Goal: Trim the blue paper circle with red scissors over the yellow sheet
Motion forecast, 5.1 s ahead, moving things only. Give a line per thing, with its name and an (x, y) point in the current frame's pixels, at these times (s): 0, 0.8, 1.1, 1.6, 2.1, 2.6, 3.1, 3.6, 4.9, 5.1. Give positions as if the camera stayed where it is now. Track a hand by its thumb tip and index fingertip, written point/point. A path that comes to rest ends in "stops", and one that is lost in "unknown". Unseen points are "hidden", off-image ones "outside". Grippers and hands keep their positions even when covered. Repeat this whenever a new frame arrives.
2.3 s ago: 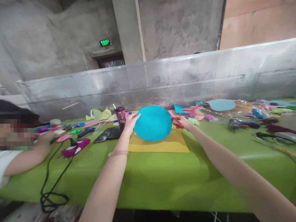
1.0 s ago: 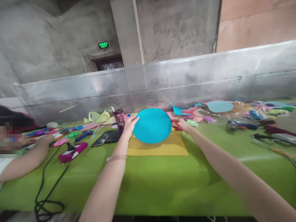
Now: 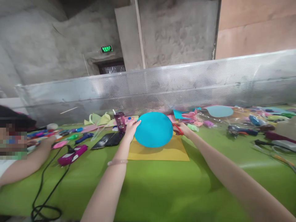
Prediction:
blue paper circle: (154, 130) (154, 129) (154, 127) (154, 127) (158, 149) (158, 139) (153, 137) stops
left hand: (141, 120)/(141, 121) (141, 119)/(142, 120) (140, 119)/(141, 120) (141, 119)/(141, 120) (152, 130)/(152, 130) (150, 129)/(150, 127) (144, 123)/(143, 123) stops

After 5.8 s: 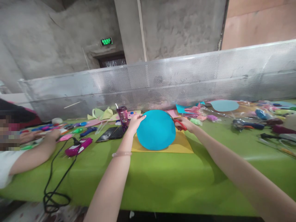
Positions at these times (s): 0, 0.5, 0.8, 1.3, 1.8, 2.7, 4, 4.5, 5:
blue paper circle: (156, 130) (156, 130) (156, 130) (156, 130) (156, 130) (156, 134) (155, 135) (155, 135) (158, 146)
left hand: (147, 115)/(146, 116) (147, 116)/(146, 116) (147, 116)/(146, 116) (147, 116)/(146, 116) (146, 116)/(146, 116) (149, 118)/(148, 118) (149, 119)/(148, 119) (149, 119)/(148, 120) (157, 126)/(156, 124)
right hand: (176, 126)/(178, 127) (175, 126)/(177, 127) (174, 125)/(176, 127) (173, 125)/(176, 127) (173, 125)/(177, 127) (176, 127)/(178, 128) (176, 128)/(180, 129) (176, 128)/(180, 129) (168, 124)/(173, 127)

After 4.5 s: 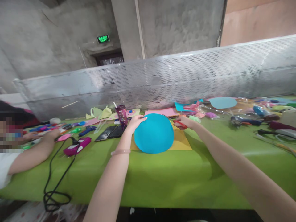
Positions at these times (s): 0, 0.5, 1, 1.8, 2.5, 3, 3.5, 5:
blue paper circle: (154, 133) (157, 144) (157, 134) (152, 134) stops
red scissors: (178, 123) (172, 120) (175, 119) (176, 123) stops
left hand: (148, 118)/(147, 118) (156, 124)/(155, 122) (149, 120)/(148, 119) (145, 117)/(145, 117) stops
right hand: (175, 126)/(179, 127) (166, 122)/(172, 125) (170, 121)/(173, 123) (173, 126)/(174, 127) stops

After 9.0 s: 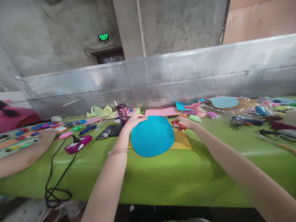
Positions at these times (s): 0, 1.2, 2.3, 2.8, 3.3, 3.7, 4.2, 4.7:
blue paper circle: (153, 136) (152, 136) (152, 136) (134, 104) (126, 102) (129, 102) (125, 100) (29, 38)
red scissors: (177, 124) (177, 124) (177, 124) (178, 122) (180, 121) (177, 123) (170, 122) (131, 209)
yellow paper sheet: (180, 140) (180, 140) (180, 140) (180, 140) (180, 140) (180, 140) (151, 140) (94, 194)
left hand: (148, 118)/(148, 118) (148, 118)/(148, 118) (148, 118)/(148, 118) (126, 108)/(129, 108) (126, 115)/(127, 112) (126, 116)/(127, 113) (123, 113)/(124, 109) (86, 71)/(92, 65)
right hand: (173, 127)/(175, 128) (172, 127)/(175, 128) (172, 126)/(175, 127) (177, 122)/(179, 123) (177, 123)/(179, 124) (175, 129)/(177, 124) (171, 128)/(171, 125) outside

